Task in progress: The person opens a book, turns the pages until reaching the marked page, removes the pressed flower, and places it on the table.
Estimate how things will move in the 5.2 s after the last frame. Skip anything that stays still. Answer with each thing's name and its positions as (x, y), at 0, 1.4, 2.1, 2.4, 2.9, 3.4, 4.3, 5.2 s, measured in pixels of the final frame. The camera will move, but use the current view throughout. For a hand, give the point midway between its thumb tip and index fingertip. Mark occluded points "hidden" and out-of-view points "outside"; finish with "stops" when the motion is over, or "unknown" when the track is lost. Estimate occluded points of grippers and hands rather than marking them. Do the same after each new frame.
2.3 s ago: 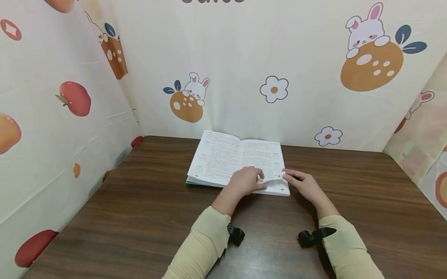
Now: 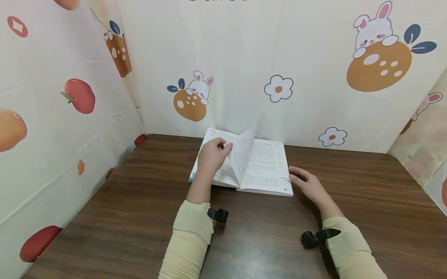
left hand: (229, 147) (197, 163) (192, 179) (192, 180) (233, 168) (237, 167) (271, 182) (269, 174)
right hand: (291, 172) (291, 173) (291, 173) (291, 174) (290, 174) (287, 182) (286, 176) (295, 168)

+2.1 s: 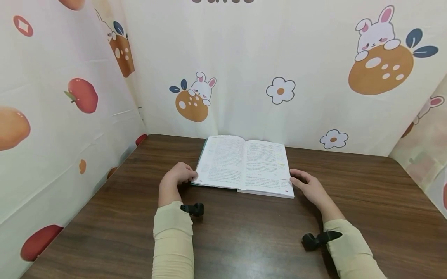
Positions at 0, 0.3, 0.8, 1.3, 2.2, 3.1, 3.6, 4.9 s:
left hand: (193, 180) (194, 180) (235, 169) (238, 168) (272, 184) (270, 176) (251, 154) (207, 152)
right hand: (292, 175) (292, 175) (291, 176) (289, 183) (287, 178) (296, 170) (295, 170) unknown

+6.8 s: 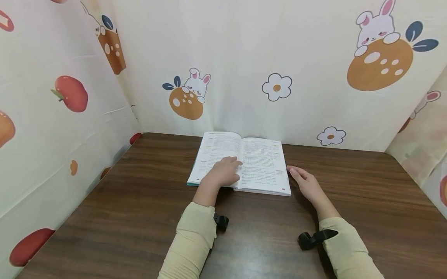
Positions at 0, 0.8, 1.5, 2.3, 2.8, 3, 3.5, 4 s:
left hand: (239, 169) (237, 170) (238, 170) (240, 167) (250, 167) (260, 174) (264, 184) (263, 183)
right hand: (291, 169) (289, 172) (287, 177) (285, 181) (284, 181) (284, 179) (284, 177) (288, 172)

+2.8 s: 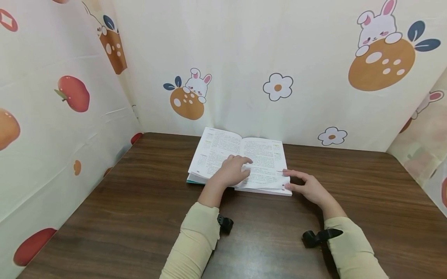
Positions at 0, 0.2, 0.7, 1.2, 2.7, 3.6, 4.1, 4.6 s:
left hand: (251, 167) (261, 174) (265, 184) (264, 183) (219, 146) (197, 172) (195, 177) (194, 179)
right hand: (285, 181) (285, 179) (285, 177) (289, 172) stops

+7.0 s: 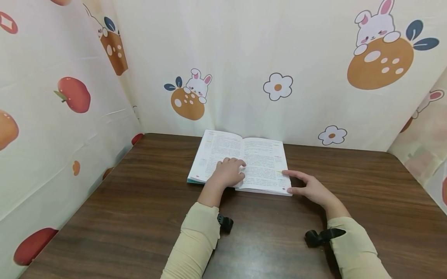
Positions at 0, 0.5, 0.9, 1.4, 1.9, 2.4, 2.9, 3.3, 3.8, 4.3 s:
left hand: (244, 171) (259, 174) (268, 185) (264, 182) (253, 161) (230, 146) (207, 151) (195, 164) (193, 175) (209, 166)
right hand: (286, 182) (286, 180) (287, 177) (292, 169) (292, 169) (291, 170) (290, 171) stops

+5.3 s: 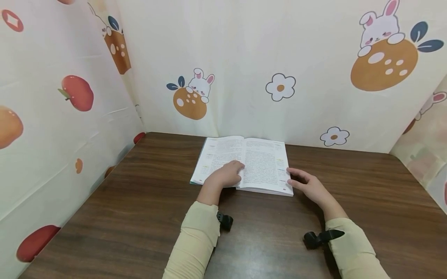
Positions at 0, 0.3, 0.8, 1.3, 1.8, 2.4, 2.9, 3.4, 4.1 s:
left hand: (241, 172) (242, 172) (253, 170) (268, 184) (269, 187) (265, 177) (239, 151) (215, 147) (198, 163)
right hand: (289, 176) (289, 181) (287, 182) (287, 181) (288, 180) (297, 168) (292, 173) stops

